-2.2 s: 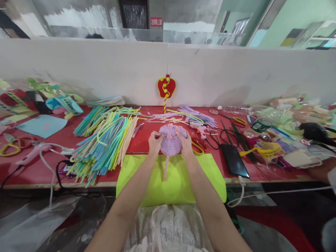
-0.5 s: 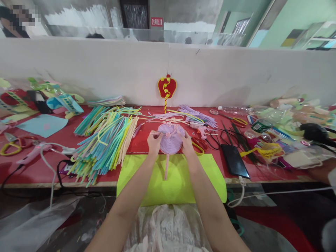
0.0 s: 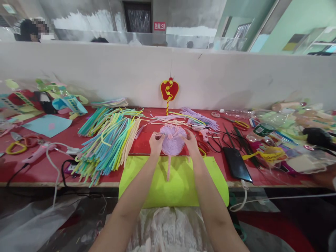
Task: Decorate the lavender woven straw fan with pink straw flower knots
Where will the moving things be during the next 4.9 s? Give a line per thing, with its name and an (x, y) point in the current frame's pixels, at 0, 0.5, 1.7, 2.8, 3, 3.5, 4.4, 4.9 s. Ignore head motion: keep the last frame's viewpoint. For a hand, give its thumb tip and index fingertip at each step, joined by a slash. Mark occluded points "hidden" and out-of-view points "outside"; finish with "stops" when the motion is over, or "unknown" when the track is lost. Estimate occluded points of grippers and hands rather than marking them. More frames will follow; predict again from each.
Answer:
lavender woven fan with pink flowers and handle: (172, 141) (167, 144) stops
left hand: (164, 135)/(162, 137) (161, 138)/(159, 139) (161, 142)/(163, 143) (160, 147)/(162, 146) (161, 148)/(163, 145) (161, 144)/(162, 143) (162, 142)/(164, 141) (164, 142)/(168, 141)
right hand: (180, 136)/(183, 129) (173, 144)/(169, 137) (167, 148)/(164, 141) stops

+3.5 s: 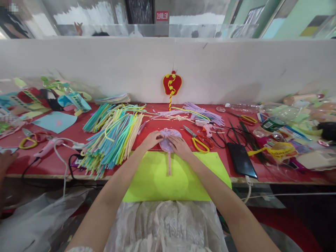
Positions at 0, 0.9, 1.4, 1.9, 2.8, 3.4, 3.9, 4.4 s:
left hand: (163, 139)/(164, 138) (164, 138)/(166, 137) (166, 138)/(171, 136) (168, 138)/(170, 137) (169, 137)/(169, 136) (168, 136)/(167, 136) (164, 137)/(167, 133) (161, 137)/(163, 131)

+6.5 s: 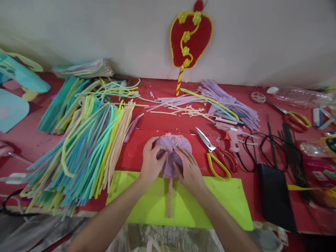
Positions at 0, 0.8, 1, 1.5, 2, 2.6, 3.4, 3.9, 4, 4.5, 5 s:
left hand: (165, 152)/(166, 152) (161, 152)/(162, 148) (165, 151)/(165, 148) (166, 156)/(167, 152) (164, 156)/(165, 150) (156, 155)/(163, 152) (160, 155)/(161, 153) (167, 151)/(170, 147) (168, 153)/(173, 149) (160, 157)/(165, 157) (167, 162)/(166, 159)

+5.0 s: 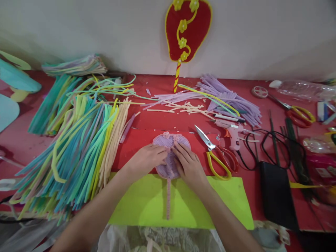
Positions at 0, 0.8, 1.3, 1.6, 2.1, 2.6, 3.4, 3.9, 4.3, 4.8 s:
left hand: (165, 162)/(164, 159) (163, 168)/(168, 165) (164, 168)/(167, 166) (163, 168)/(165, 167) (167, 168)/(167, 169) (167, 167)/(166, 168) (161, 178)/(169, 169) (166, 180)/(170, 168) stops
right hand: (178, 161)/(172, 148) (173, 167)/(172, 148) (175, 171)/(172, 148) (176, 168)/(172, 148) (178, 162)/(171, 148) (177, 165)/(172, 148) (175, 164)/(171, 149) (181, 160)/(172, 148) (182, 159)/(172, 148) (174, 163)/(168, 149)

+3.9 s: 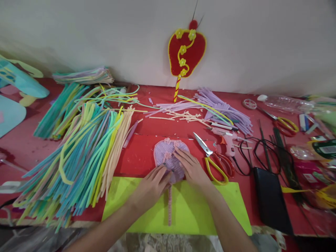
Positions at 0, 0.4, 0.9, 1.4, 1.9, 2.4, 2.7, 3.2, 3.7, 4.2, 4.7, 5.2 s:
left hand: (167, 184)/(171, 173) (168, 184)/(172, 174) (166, 183)/(172, 173) (166, 184)/(172, 173) (166, 184)/(171, 173) (164, 189)/(171, 173) (164, 187)/(172, 173) (163, 187)/(172, 172) (163, 187)/(172, 171) (164, 169)/(168, 160) (158, 170)/(168, 161) (157, 154)/(152, 141)
right hand: (181, 164)/(173, 154) (183, 164)/(173, 153) (175, 168)/(170, 154) (173, 167)/(168, 154) (174, 166)/(168, 154) (199, 166)/(191, 153) (214, 167)/(212, 159) (185, 174)/(181, 171) (178, 172)/(175, 172) (178, 171)/(176, 171) (188, 153)/(188, 146) (187, 151)/(188, 144)

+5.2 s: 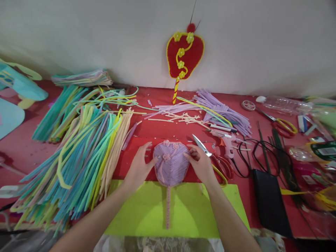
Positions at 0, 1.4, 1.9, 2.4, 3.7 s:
lavender woven fan with pink flowers and handle: (171, 162) (157, 164) (152, 157) hidden (173, 153)
left hand: (156, 156)/(151, 144) (177, 137)/(186, 149) (173, 136)/(169, 144) unknown
right hand: (186, 153)/(187, 146) (203, 148)/(194, 144) (199, 149)/(191, 145) (197, 149)/(191, 148) (186, 158)/(188, 148)

